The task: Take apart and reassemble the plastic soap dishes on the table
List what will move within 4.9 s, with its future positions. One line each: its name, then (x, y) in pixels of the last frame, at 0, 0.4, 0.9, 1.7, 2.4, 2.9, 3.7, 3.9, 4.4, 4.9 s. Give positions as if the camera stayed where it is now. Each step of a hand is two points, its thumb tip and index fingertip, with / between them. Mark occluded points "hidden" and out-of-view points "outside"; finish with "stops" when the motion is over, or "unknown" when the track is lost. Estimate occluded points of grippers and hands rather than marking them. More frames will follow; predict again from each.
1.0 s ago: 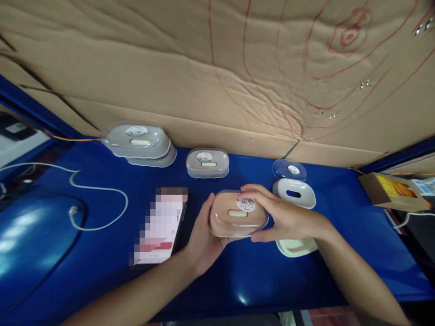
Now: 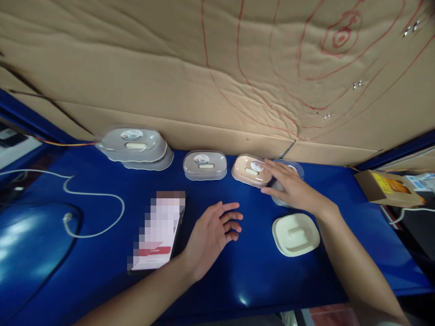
clear soap dish lid with sticker: (290, 168) (290, 168) (290, 168) (290, 168) (290, 168) (288, 169) (281, 200) (277, 206) (249, 230) (258, 232)
gray slotted soap tray: (280, 196) (280, 196) (280, 196) (256, 234) (247, 227) (253, 233) (249, 232) (250, 233) (247, 234) (255, 235)
cream soap dish base: (296, 235) (292, 234) (260, 256) (235, 236) (250, 224) (255, 229) (250, 229) (250, 230) (248, 229) (255, 232)
left hand: (223, 203)/(240, 206) (233, 213)/(244, 217) (245, 220)/(267, 229) (233, 208)/(255, 217) (249, 228)/(254, 210) (239, 213)/(253, 214) (234, 209)/(255, 216) (235, 210)/(257, 219) (232, 208)/(252, 217) (236, 209)/(257, 219)
right hand: (263, 193)/(259, 168) (289, 255)/(263, 225) (257, 281)/(246, 234) (264, 261)/(254, 238) (250, 254)/(239, 236) (283, 189)/(284, 172) (281, 213)/(280, 189) (275, 228)/(272, 197) (253, 260)/(249, 222) (261, 264)/(253, 219)

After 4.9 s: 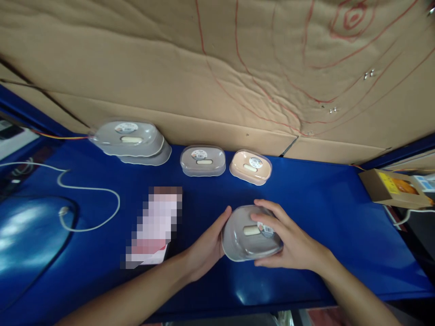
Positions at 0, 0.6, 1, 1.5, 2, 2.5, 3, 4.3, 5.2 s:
clear soap dish lid with sticker: (203, 158) (203, 158) (203, 158) (203, 158) (205, 155) (258, 194) (221, 186) (222, 162) (222, 162)
gray slotted soap tray: (203, 163) (203, 163) (203, 163) (203, 163) (204, 161) (251, 237) (261, 270) (277, 208) (220, 227)
cream soap dish base: (204, 162) (204, 162) (204, 162) (204, 162) (207, 161) (251, 236) (261, 267) (256, 250) (227, 277)
clear soap dish lid with sticker: (255, 231) (277, 200) (293, 176) (299, 174) stops
gray slotted soap tray: (251, 234) (274, 204) (290, 180) (297, 178) stops
cream soap dish base: (252, 231) (274, 203) (291, 181) (295, 178) stops
left hand: (233, 206)/(254, 217) (230, 204)/(254, 208) (239, 222)/(258, 230) (247, 240)/(253, 251) (204, 193)/(230, 196) (230, 212)/(254, 221) (243, 225)/(257, 249) (256, 253)/(252, 220) (203, 296)/(220, 286)
right hand: (257, 263)/(250, 218) (274, 225)/(279, 186) (288, 190)/(294, 167) (230, 189)/(226, 151) (209, 182)/(206, 144) (253, 226)/(253, 183) (222, 207)/(220, 178) (283, 219)/(273, 186) (216, 264)/(208, 225)

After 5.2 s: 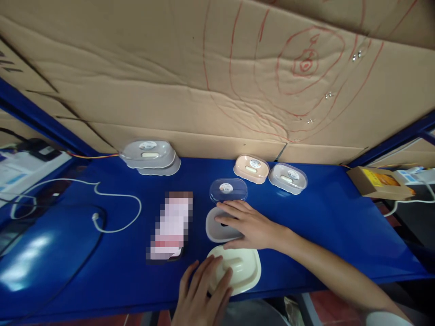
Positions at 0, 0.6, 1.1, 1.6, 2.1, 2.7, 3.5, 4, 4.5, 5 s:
gray slotted soap tray: (226, 225) (223, 190) stops
cream soap dish base: (235, 268) (232, 252) (220, 224) (216, 224) stops
clear soap dish lid with sticker: (252, 167) (250, 166) (267, 184) (264, 193) (258, 173) stops
peach slotted soap tray: (251, 170) (249, 170) (264, 190) (260, 240) (258, 244) (263, 246) (267, 195) (264, 191) stops
cream soap dish base: (251, 170) (250, 170) (253, 195) (258, 238) (257, 242) (264, 245) (270, 241) (269, 228) (278, 222) (278, 222)
clear soap dish lid with sticker: (289, 177) (289, 177) (289, 177) (289, 177) (289, 177) (289, 177) (289, 177) (288, 170) (270, 200) (274, 189)
gray slotted soap tray: (287, 179) (287, 179) (287, 179) (287, 179) (287, 179) (287, 179) (287, 179) (286, 173) (267, 208) (266, 206)
cream soap dish base: (287, 179) (287, 179) (287, 179) (287, 179) (287, 179) (287, 179) (287, 179) (287, 174) (269, 207) (267, 203)
left hand: (215, 284)/(229, 273) (240, 276)/(240, 262) (235, 253)/(234, 227) (231, 226)/(249, 218) (230, 228)/(245, 221) (231, 231)/(246, 222) (263, 264)/(250, 226) (257, 248)/(256, 225) (280, 238)/(248, 193) (271, 220)/(254, 192)
right hand: (224, 254)/(215, 221) (249, 179)/(248, 159) (265, 204)/(267, 175) (265, 208)/(261, 183) (257, 185)/(254, 167) (263, 275)/(253, 227) (265, 213)/(258, 189) (284, 180)/(292, 162) (286, 220)/(274, 185) (291, 200)/(280, 176)

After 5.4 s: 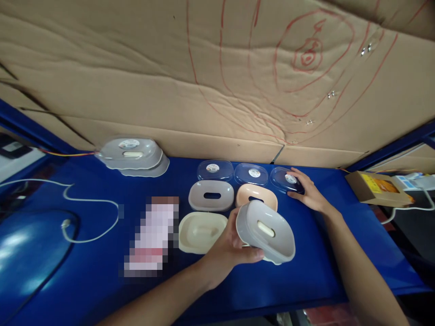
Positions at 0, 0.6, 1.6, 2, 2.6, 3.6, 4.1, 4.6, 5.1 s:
gray slotted soap tray: (211, 196) (211, 196) (211, 196) (211, 196) (211, 196) (211, 196) (211, 196) (211, 196) (203, 222)
cream soap dish base: (203, 233) (203, 233) (203, 233) (203, 233) (203, 233) (209, 236) (210, 236) (197, 286) (202, 276)
cream soap dish base: (269, 246) (269, 246) (269, 246) (269, 246) (268, 239) (261, 237) stops
gray slotted soap tray: (266, 232) (260, 222) (296, 200) stops
cream soap dish base: (266, 230) (261, 219) (301, 261) (306, 244) (311, 239) (309, 238) (303, 245) stops
left hand: (267, 260)/(255, 212) (262, 242)/(245, 208) (301, 292)/(298, 243) (292, 267)/(291, 235) (275, 250)/(272, 214) (222, 257)/(226, 234) (184, 301)/(207, 284) (169, 276)/(195, 258) (174, 262)/(199, 249)
right hand: (288, 191)/(287, 175) (267, 260)/(257, 206) (299, 220)/(291, 188) (290, 238)/(278, 205) (297, 233)/(283, 200) (286, 221)/(278, 215) (222, 263)/(215, 255) (214, 246)/(205, 228) (217, 246)/(208, 233)

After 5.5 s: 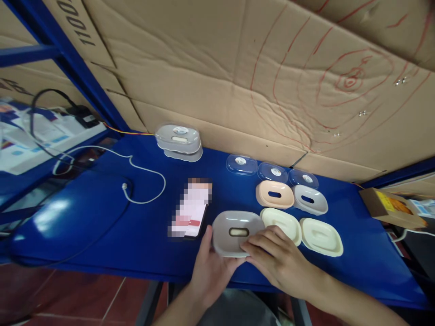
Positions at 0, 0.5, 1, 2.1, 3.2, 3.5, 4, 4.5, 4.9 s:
clear soap dish lid with sticker: (242, 165) (242, 165) (240, 164) (240, 238) (234, 162) stops
gray slotted soap tray: (239, 234) (236, 233) (243, 243) (238, 242) (234, 165) stops
cream soap dish base: (239, 233) (237, 233) (242, 241) (239, 238) (234, 165) stops
peach slotted soap tray: (275, 195) (275, 195) (275, 195) (275, 195) (275, 195) (275, 195) (274, 194) (256, 220) (252, 222)
cream soap dish base: (281, 226) (281, 226) (281, 226) (281, 226) (281, 226) (279, 224) (261, 230) (251, 226) (253, 215)
left hand: (211, 224)/(238, 220) (216, 225)/(232, 214) (219, 227)/(236, 218) (219, 228)/(239, 225) (229, 233)/(248, 226) (231, 229)/(249, 227) (249, 206)/(271, 218) (239, 199)/(263, 207) (241, 197)/(266, 207)
right hand: (249, 256)/(239, 247) (248, 264)/(240, 244) (236, 174)/(234, 156) (238, 264)/(233, 221) (241, 182)/(236, 162) (274, 244)/(266, 231) (278, 215)/(270, 203) (269, 231)/(261, 215) (262, 236)/(251, 222)

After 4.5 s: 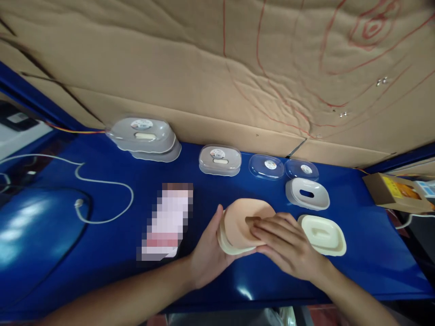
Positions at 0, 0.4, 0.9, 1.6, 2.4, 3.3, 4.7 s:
clear soap dish lid with sticker: (266, 167) (266, 167) (266, 167) (266, 191) (252, 235) (255, 232) (259, 169)
peach slotted soap tray: (249, 224) (244, 226) (249, 234) (251, 237) (251, 240) (254, 236) (258, 173)
cream soap dish base: (241, 237) (243, 223) (249, 232) (250, 234) (251, 236) (254, 232) (258, 173)
cream soap dish base: (322, 235) (322, 235) (322, 235) (322, 235) (322, 235) (322, 235) (256, 238)
left hand: (225, 206)/(255, 213) (227, 205)/(258, 214) (234, 213)/(255, 217) (235, 215)/(256, 222) (232, 210)/(261, 220) (230, 211)/(261, 219) (241, 209)/(268, 221)
right hand: (262, 244)/(251, 228) (254, 251)/(240, 235) (263, 203)/(262, 183) (264, 206)/(267, 185) (264, 268)/(252, 234) (264, 258)/(255, 215) (259, 275)/(252, 220)

